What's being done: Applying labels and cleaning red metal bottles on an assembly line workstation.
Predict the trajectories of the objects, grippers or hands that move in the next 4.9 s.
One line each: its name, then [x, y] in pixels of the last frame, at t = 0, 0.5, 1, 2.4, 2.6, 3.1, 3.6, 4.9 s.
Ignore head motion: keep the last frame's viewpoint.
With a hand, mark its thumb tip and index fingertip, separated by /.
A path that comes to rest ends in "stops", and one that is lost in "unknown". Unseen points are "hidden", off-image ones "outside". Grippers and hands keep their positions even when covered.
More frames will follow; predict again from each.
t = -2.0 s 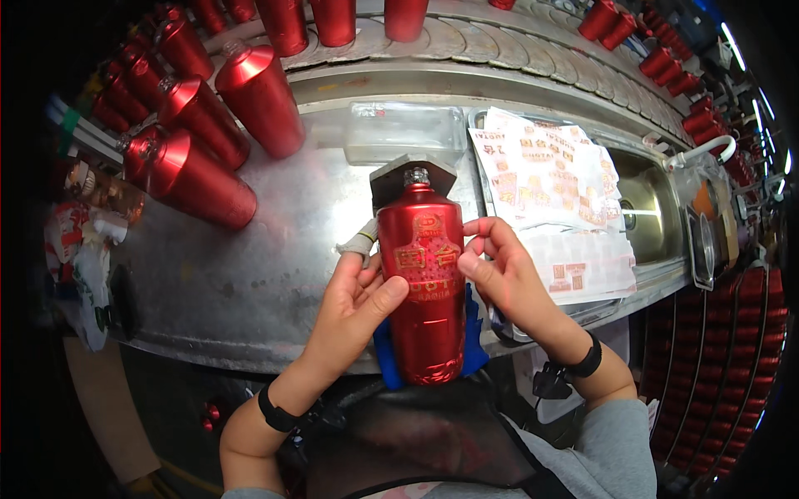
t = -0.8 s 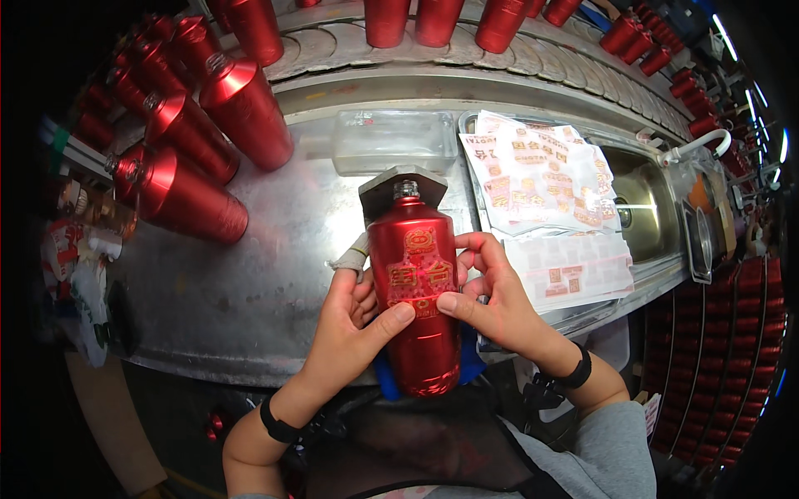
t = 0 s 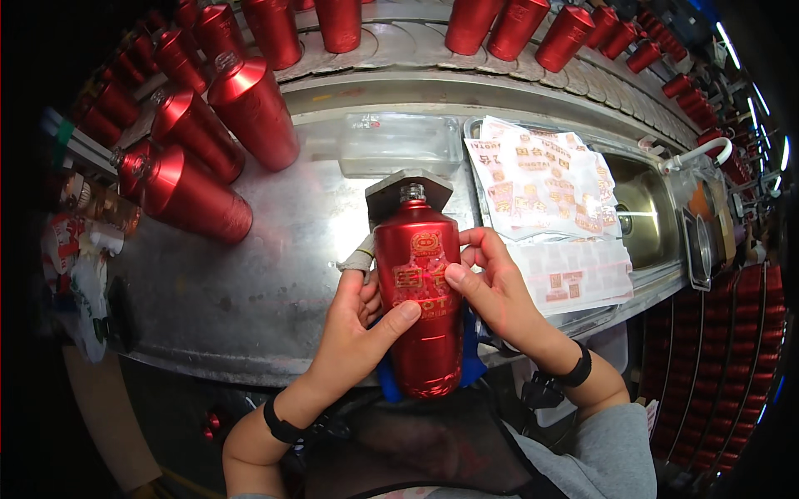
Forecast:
left hand: [416, 306]/[381, 241] [412, 296]/[385, 237] [404, 268]/[390, 228] [411, 249]/[388, 216] [410, 242]/[388, 212] [413, 240]/[393, 209] [422, 235]/[405, 208] [417, 246]/[395, 211]
right hand: [446, 270]/[454, 242] [446, 267]/[455, 244] [441, 262]/[452, 237] [433, 250]/[450, 225] [437, 242]/[446, 224] [432, 240]/[448, 223] [442, 241]/[446, 222] [432, 255]/[447, 223]

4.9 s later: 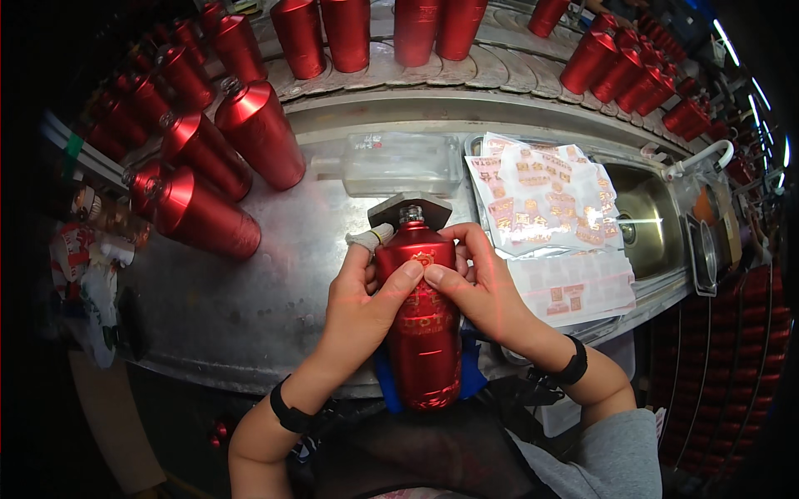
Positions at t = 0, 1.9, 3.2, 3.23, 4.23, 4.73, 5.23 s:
left hand: [412, 263]/[392, 229] [423, 287]/[379, 234] [431, 324]/[391, 263] [434, 324]/[393, 263] [405, 316]/[391, 269] stops
right hand: [427, 272]/[442, 240] [451, 276]/[444, 239] [436, 321]/[452, 251] [436, 319]/[453, 251] [447, 315]/[446, 269] [457, 308]/[447, 269] [443, 311]/[441, 270]

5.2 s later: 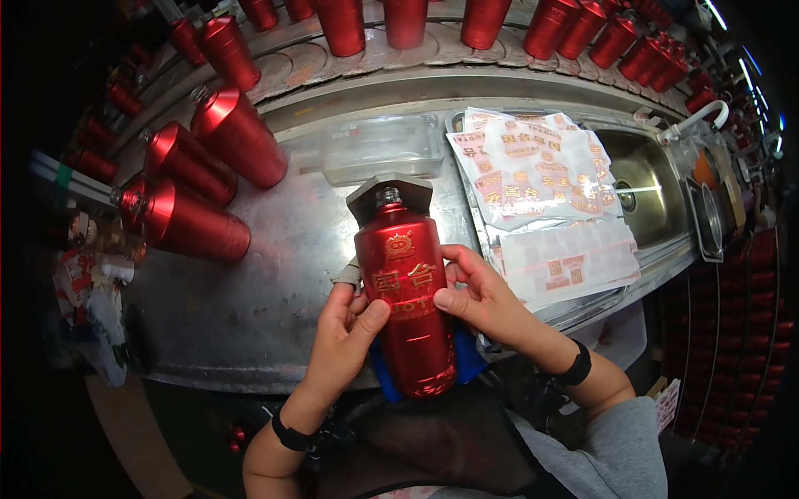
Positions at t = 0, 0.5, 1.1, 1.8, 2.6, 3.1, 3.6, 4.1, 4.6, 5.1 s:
small blue scraper: hidden hidden [470, 267] [445, 222] [427, 341] [480, 272] [477, 273] hidden hidden hidden
left hand: [386, 303]/[370, 255] [387, 303]/[371, 255] [414, 315]/[382, 273] [418, 318]/[387, 274] [381, 310]/[363, 260] [401, 310]/[379, 264] [397, 310]/[363, 255] [394, 317]/[385, 276] [392, 330]/[381, 280] [400, 273]/[360, 220]
right hand: [431, 294]/[428, 252] [427, 301]/[427, 255] [468, 259]/[468, 221] [434, 223]/[447, 197] [439, 366]/[432, 358] [471, 260]/[490, 244] [469, 260]/[489, 249] [433, 264]/[452, 262] [437, 263]/[455, 262] [425, 275]/[448, 261]

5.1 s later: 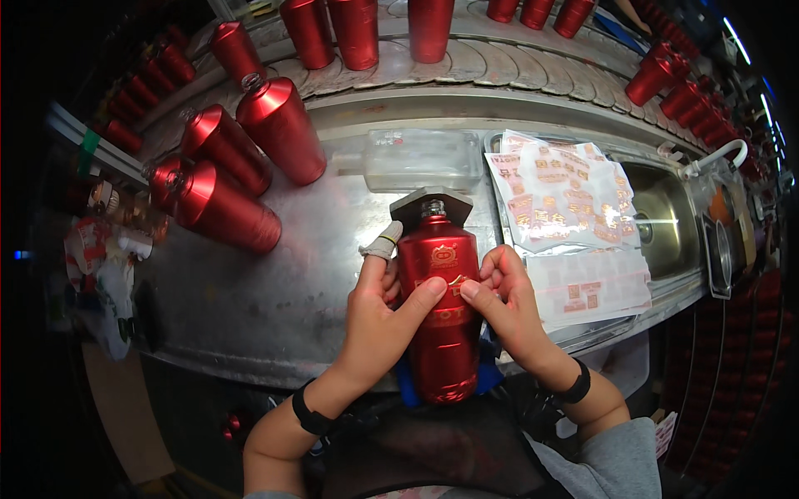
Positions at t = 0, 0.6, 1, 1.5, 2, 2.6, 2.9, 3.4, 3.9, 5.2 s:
small blue scraper: hidden hidden hidden hidden [499, 281] [445, 352] [458, 355] [452, 323] [493, 348] [502, 329]
large gold Guotai logo decal: [444, 286] [446, 284] [443, 283] [431, 283] [439, 279] [439, 276] [451, 278] [464, 278] [453, 280] [453, 285]
left hand: [438, 282]/[401, 228] [431, 276]/[403, 232] [429, 334]/[418, 281] [455, 321]/[450, 287] [419, 339]/[422, 302] [438, 390]/[405, 306] [445, 385]/[406, 309] [453, 386]/[412, 320] [447, 401]/[420, 312] [465, 307]/[448, 252]
right hand: [459, 287]/[482, 275] [462, 281]/[482, 273] [472, 270]/[486, 271] [461, 277]/[465, 278] [490, 286]/[505, 262] [451, 370]/[441, 364] [468, 375]/[463, 364] [460, 349]/[452, 335] [478, 356]/[488, 340] [495, 322]/[513, 305]

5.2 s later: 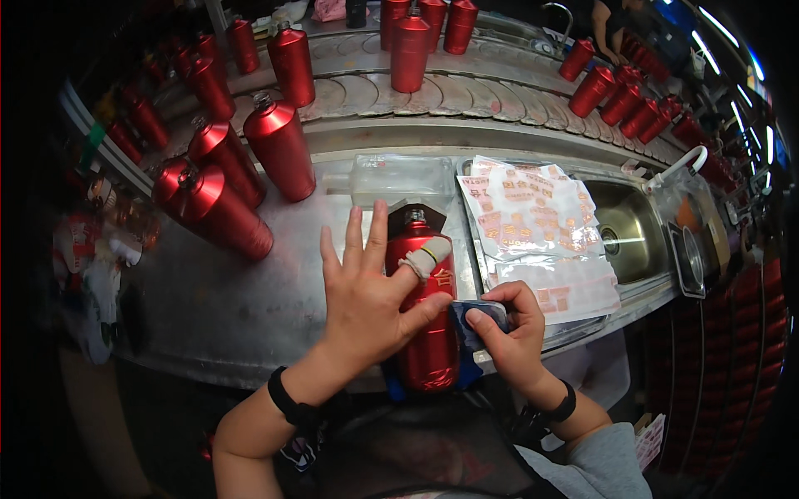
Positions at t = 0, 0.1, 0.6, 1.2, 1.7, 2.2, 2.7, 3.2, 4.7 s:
small blue scraper: [478, 319] [479, 318] [489, 281] [491, 287] [499, 308] [555, 307] [559, 285] hidden hidden
small square gold decal: [546, 301] [546, 301] hidden hidden hidden [533, 294] [533, 272] hidden [421, 333]
large gold Guotai logo decal: [433, 278] [436, 277] [430, 273] [429, 274] [408, 276] [416, 275] [417, 275] [417, 268] [415, 267]
left hand: [444, 297]/[428, 250] [442, 293]/[429, 250] [449, 352]/[445, 314] [420, 314]/[389, 263] [397, 312]/[377, 266] [405, 312]/[388, 267] [403, 314]/[384, 266] [396, 324]/[380, 270] [414, 347]/[374, 276]
right hand: [471, 313]/[486, 298] [471, 313]/[486, 298] [483, 268]/[498, 258] [484, 279]/[499, 270] [497, 307]/[500, 293] [530, 284]/[541, 260] [533, 265]/[539, 261] [448, 361]/[453, 353] [427, 355]/[454, 314]

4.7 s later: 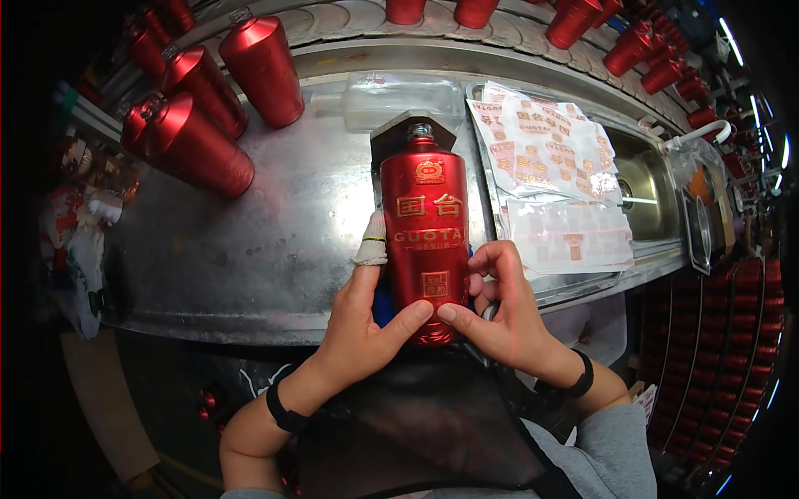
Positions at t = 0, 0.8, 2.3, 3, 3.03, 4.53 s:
small blue scraper: hidden hidden hidden [520, 260] [513, 264] [503, 318]
left hand: [428, 304]/[379, 216] [433, 300]/[380, 214] [416, 308]/[381, 225] [437, 310]/[381, 226] [437, 311]/[381, 226] [434, 341]/[436, 309]
right hand: [442, 312]/[473, 263] [442, 300]/[472, 264] [451, 305]/[471, 273] [520, 257]/[521, 233] [511, 266]/[517, 238] [492, 323]/[499, 305]

